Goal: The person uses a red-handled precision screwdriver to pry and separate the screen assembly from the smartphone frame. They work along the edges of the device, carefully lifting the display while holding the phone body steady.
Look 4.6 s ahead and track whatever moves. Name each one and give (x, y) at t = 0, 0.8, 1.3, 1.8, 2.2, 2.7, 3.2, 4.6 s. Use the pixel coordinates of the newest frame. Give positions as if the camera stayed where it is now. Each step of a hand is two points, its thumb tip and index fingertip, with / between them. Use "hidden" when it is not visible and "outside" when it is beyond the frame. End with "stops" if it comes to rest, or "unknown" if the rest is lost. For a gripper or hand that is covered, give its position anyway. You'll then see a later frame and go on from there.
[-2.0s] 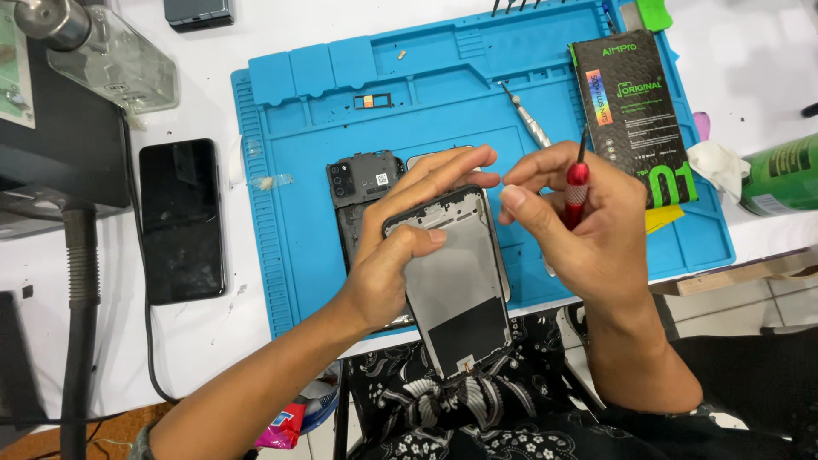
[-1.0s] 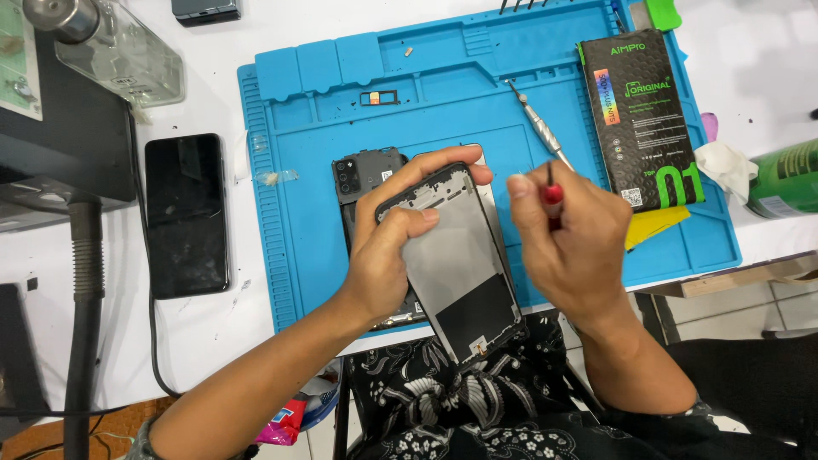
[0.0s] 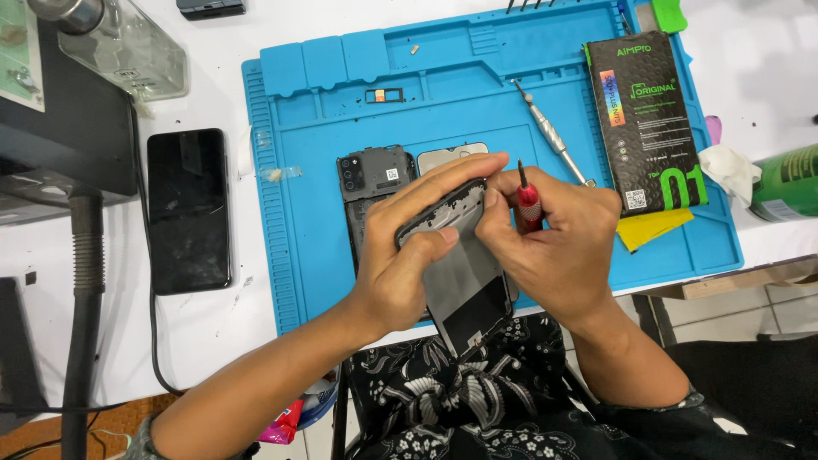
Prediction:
red-handled precision screwdriver: (528, 204) (539, 214) (539, 217) (543, 219) (547, 219) (542, 222) (543, 225) (552, 221)
left hand: (454, 243)/(496, 174) (455, 249)/(502, 183) (447, 243)/(493, 174) (449, 245)/(497, 179) (448, 245)/(495, 179) (444, 242)/(490, 174) (447, 246)/(498, 179) (430, 236)/(481, 162)
right hand: (502, 195)/(502, 222) (503, 200)/(503, 227) (502, 221)/(486, 212) (498, 210)/(486, 214) (498, 207)/(488, 208) (500, 220)/(484, 201) (500, 211)/(487, 209) (503, 211)/(497, 226)

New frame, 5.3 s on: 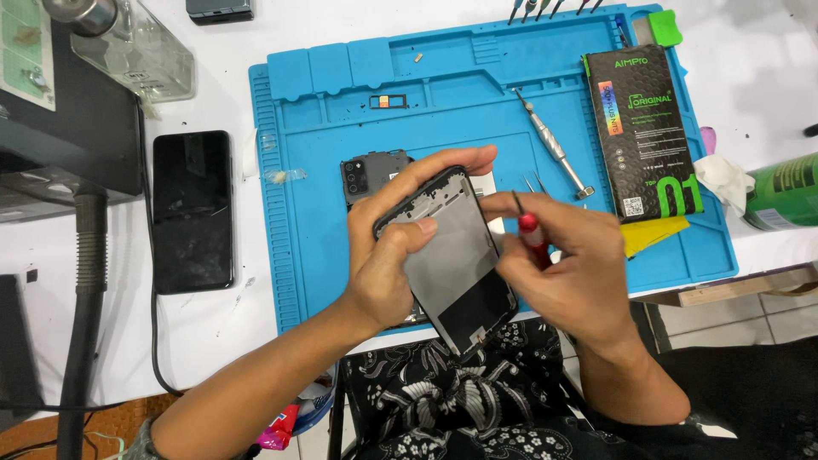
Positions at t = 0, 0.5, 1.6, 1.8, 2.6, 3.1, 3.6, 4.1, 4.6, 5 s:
black and gray smartphone frame: (449, 262) (440, 257) (462, 291) (461, 294) (460, 272) (461, 274) (463, 275) (460, 284) (456, 293) (446, 268)
red-handled precision screwdriver: (533, 236) (612, 208) (564, 214) (597, 219) (553, 216) (540, 242) (537, 242) (543, 236) (552, 240) (574, 235)
left hand: (429, 235)/(477, 163) (417, 221)/(466, 156) (445, 242)/(512, 179) (446, 242)/(517, 161) (447, 237)/(504, 170) (457, 245)/(510, 171) (460, 247)/(508, 172) (460, 249)/(519, 186) (446, 247)/(517, 186) (422, 213)/(462, 128)
right hand: (518, 247)/(481, 218) (577, 201)/(544, 192) (518, 186)/(511, 258) (521, 203)/(509, 184) (546, 234)/(522, 186) (523, 254)/(505, 193) (524, 251)/(503, 193) (535, 250)/(507, 198) (545, 264)/(512, 199) (564, 265)/(543, 226)

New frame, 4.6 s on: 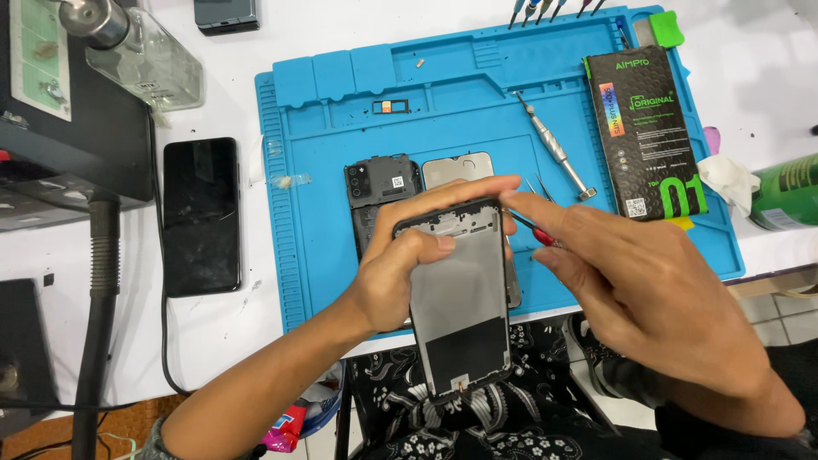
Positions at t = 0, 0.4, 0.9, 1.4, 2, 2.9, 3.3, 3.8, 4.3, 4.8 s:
black and gray smartphone frame: (456, 295) (447, 271) (447, 276) (455, 293) (462, 292) (454, 303) (453, 311) stops
red-handled precision screwdriver: (552, 243) (575, 238) (599, 232) (556, 225) hidden hidden hidden hidden hidden hidden
left hand: (446, 250)/(516, 190) (423, 217)/(462, 133) (434, 220)/(485, 161) (453, 240)/(511, 189) (466, 250)/(522, 195) (464, 260)/(526, 207) (466, 264)/(527, 211) (463, 263)/(526, 209) (462, 263)/(519, 211) (461, 262)/(515, 201)
right hand: (546, 266)/(512, 202) (567, 267)/(546, 229) (583, 258)/(576, 214) (558, 252)/(531, 198) (549, 271)/(512, 201) (583, 268)/(516, 206) (593, 266)/(517, 215) (564, 254)/(511, 212) (558, 257)/(515, 228) (540, 265)/(509, 216)

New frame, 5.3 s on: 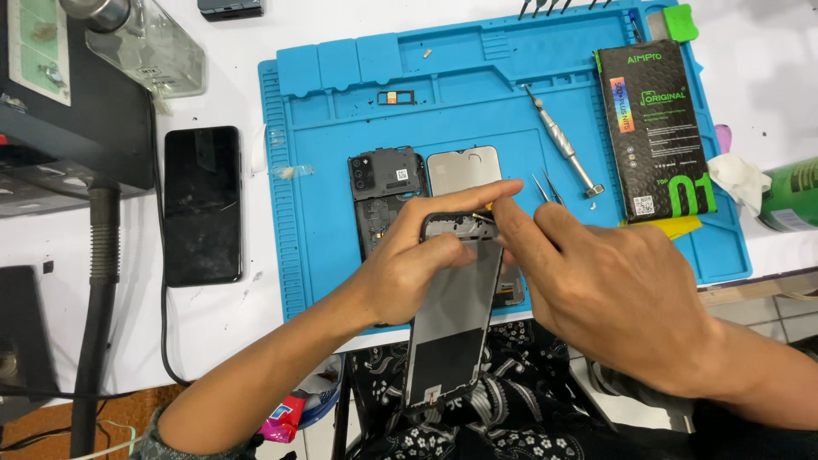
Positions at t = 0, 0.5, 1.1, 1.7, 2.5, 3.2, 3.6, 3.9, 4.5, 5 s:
black and gray smartphone frame: (455, 308) (457, 308) (456, 308) (457, 306) (453, 310) (452, 321) (444, 323) (444, 319) (438, 336) (435, 330)
red-handled precision screwdriver: hidden hidden hidden hidden hidden hidden (634, 214) (581, 229) stops
left hand: (463, 257)/(522, 190) (466, 259)/(527, 195) (465, 258)/(521, 189) (462, 255)/(516, 189) (465, 264)/(516, 171) (474, 277)/(531, 171) (460, 216)/(524, 160) (428, 183)/(514, 147) (460, 188)/(533, 174) (442, 184)/(518, 156)
right hand: (521, 246)/(515, 216) (541, 247)/(517, 222) (531, 250)/(508, 212) (531, 242)/(496, 207) (523, 245)/(504, 213) (592, 187)/(568, 168) (575, 216)/(569, 185) (533, 243)/(522, 229) (466, 223)/(533, 269) (524, 213)/(501, 219)

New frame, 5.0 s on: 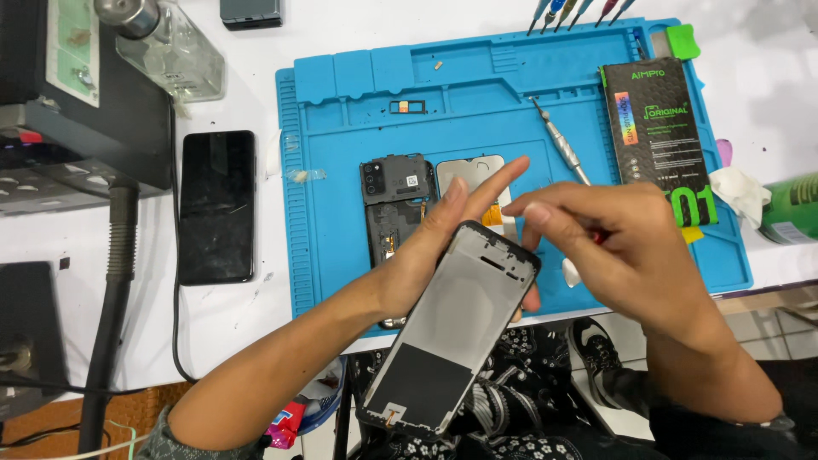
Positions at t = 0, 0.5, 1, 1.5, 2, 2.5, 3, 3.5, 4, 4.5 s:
black and gray smartphone frame: (447, 331) (443, 336) (441, 336) (442, 343) (455, 316) (425, 162) (413, 202) (428, 192) (430, 192) (434, 205)
red-handled precision screwdriver: (596, 236) (583, 254) (578, 258) (583, 238) (597, 249) (563, 257) (585, 270) (547, 273) (518, 275) (514, 275)
left hand: (459, 189)/(529, 165) (477, 197)/(541, 176) (478, 199)/(537, 182) (491, 207)/(565, 208) (448, 175)/(519, 164) (356, 215)/(359, 150) (364, 157)/(408, 76) (435, 157)/(421, 98) (437, 160)/(424, 101) (443, 180)/(426, 118)
right hand: (535, 219)/(513, 225) (524, 249)/(540, 278) (506, 261)/(487, 222) (524, 208)/(523, 191) (527, 241)/(509, 220) (548, 206)/(547, 185) (534, 255)/(524, 248) (539, 296)/(519, 244) (530, 297)/(504, 247) (527, 295)/(502, 245)

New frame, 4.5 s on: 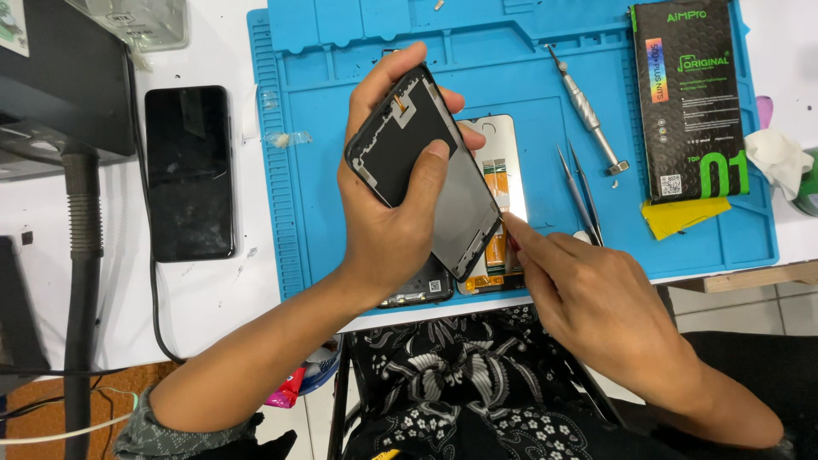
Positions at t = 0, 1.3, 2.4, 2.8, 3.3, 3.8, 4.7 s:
red-handled precision screwdriver: (518, 250) (516, 244) (515, 240) (518, 242) (517, 231) (511, 225) (503, 201)
right hand: (531, 272)/(506, 217) (522, 266)/(503, 210) (524, 260)/(502, 211) (530, 266)/(506, 216) (521, 250)/(497, 200) (515, 242)/(493, 195) (508, 219)/(484, 173)

